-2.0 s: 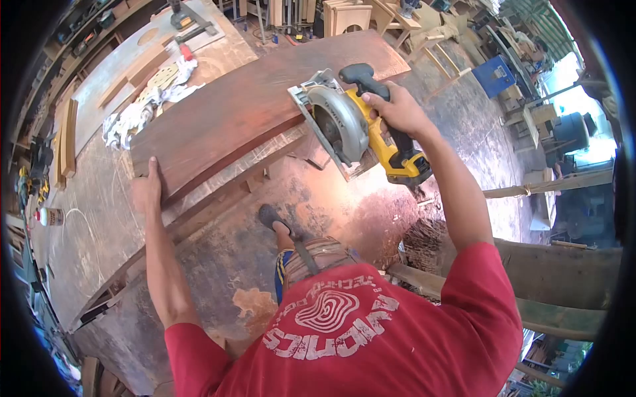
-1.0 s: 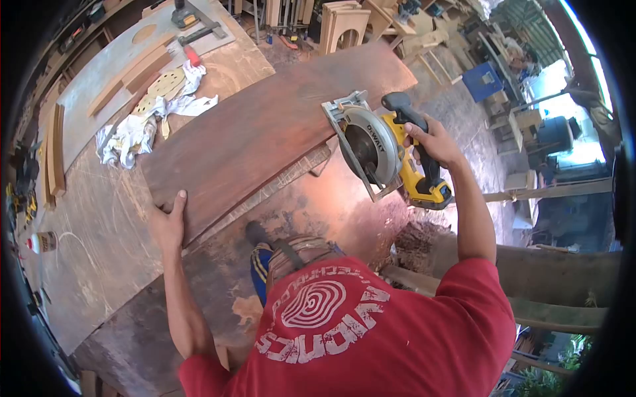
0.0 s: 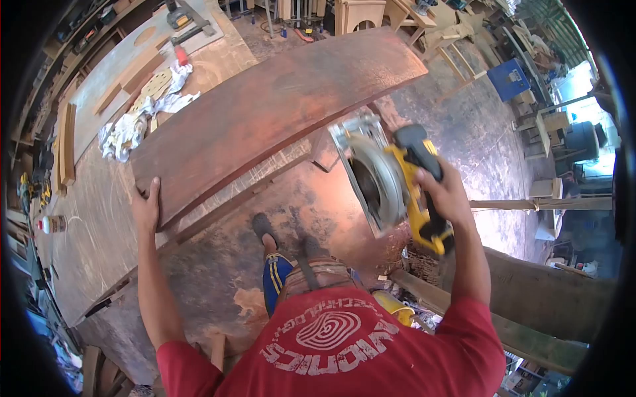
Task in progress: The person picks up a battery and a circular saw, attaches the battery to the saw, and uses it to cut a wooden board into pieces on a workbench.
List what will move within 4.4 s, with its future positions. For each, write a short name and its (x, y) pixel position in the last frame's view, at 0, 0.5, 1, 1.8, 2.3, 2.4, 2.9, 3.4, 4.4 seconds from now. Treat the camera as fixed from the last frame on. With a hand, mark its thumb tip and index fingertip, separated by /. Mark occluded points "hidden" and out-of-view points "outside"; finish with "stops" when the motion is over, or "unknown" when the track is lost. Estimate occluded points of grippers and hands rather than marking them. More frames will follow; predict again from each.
yellow cordless circular saw: (393, 181) (393, 176) (387, 162) (376, 150) (375, 152) (375, 150) (372, 150) (364, 139) (349, 114)
dark reddish wooden board: (263, 114) (280, 113) (281, 109) (249, 124) (246, 120) (247, 121) (249, 121) (244, 123) (240, 126)
right hand: (416, 170)/(419, 165) (418, 191)/(423, 174) (414, 186)/(420, 168) (387, 114)/(392, 119) (385, 122)/(395, 124) (385, 121)/(393, 121) (382, 120)/(391, 120) (375, 109)/(384, 110) (358, 83)/(366, 82)

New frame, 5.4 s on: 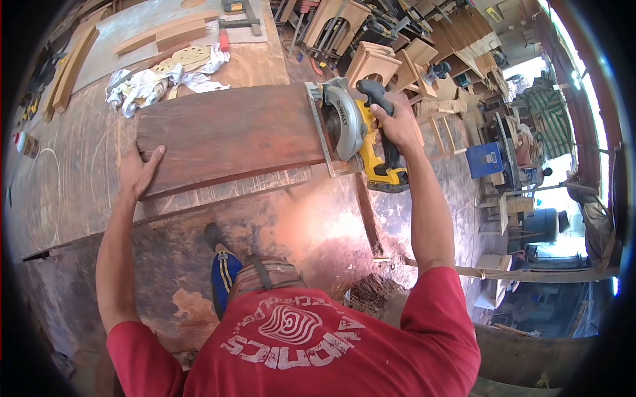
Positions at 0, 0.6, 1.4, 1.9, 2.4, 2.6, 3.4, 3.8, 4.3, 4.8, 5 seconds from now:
yellow cordless circular saw: (356, 129) (351, 109) (338, 56) (404, 156) (424, 275) (424, 282) (428, 207) (427, 182) (420, 110) (388, 37) (360, 14)
dark reddish wooden board: (243, 134) (233, 130) (216, 112) (255, 138) (314, 148) (358, 155) (391, 137) (375, 144) (362, 104) (335, 98) (332, 92)
left hand: (162, 147)/(140, 144) (162, 147)/(139, 144) (162, 146)/(138, 142) (160, 146)/(140, 142) (226, 200)/(210, 198) (286, 217)/(274, 211) (345, 154)/(328, 155) (337, 161)/(329, 173) (331, 130)/(329, 138) (319, 126)/(325, 134) (321, 118)/(327, 128)
right hand: (373, 107)/(375, 111) (365, 85)/(372, 92) (349, 35)/(359, 42) (422, 157)/(439, 149) (432, 275)/(441, 272) (433, 283)/(441, 281) (431, 233)/(434, 236) (431, 180)/(433, 185) (426, 111)/(426, 107) (396, 33)/(392, 29) (367, 10)/(361, 7)

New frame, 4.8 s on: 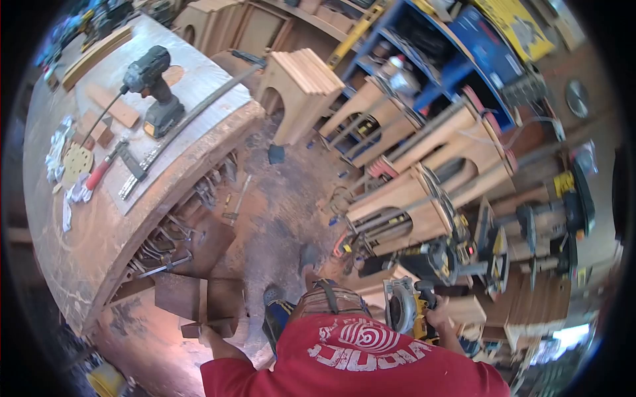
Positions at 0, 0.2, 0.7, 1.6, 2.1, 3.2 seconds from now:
yellow cordless circular saw: (409, 308) (405, 245) (368, 93) outside outside outside
dark reddish wooden board: (209, 329) (210, 322) (222, 300) hidden hidden hidden
left hand: (204, 321)/(207, 331) (209, 319)/(213, 329) (275, 204)/(264, 213) (249, 122)/(244, 132) (214, 46)/(208, 53) outside
right hand: (426, 310)/(429, 299) (422, 246)/(421, 232) (383, 96)/(378, 83) outside outside outside

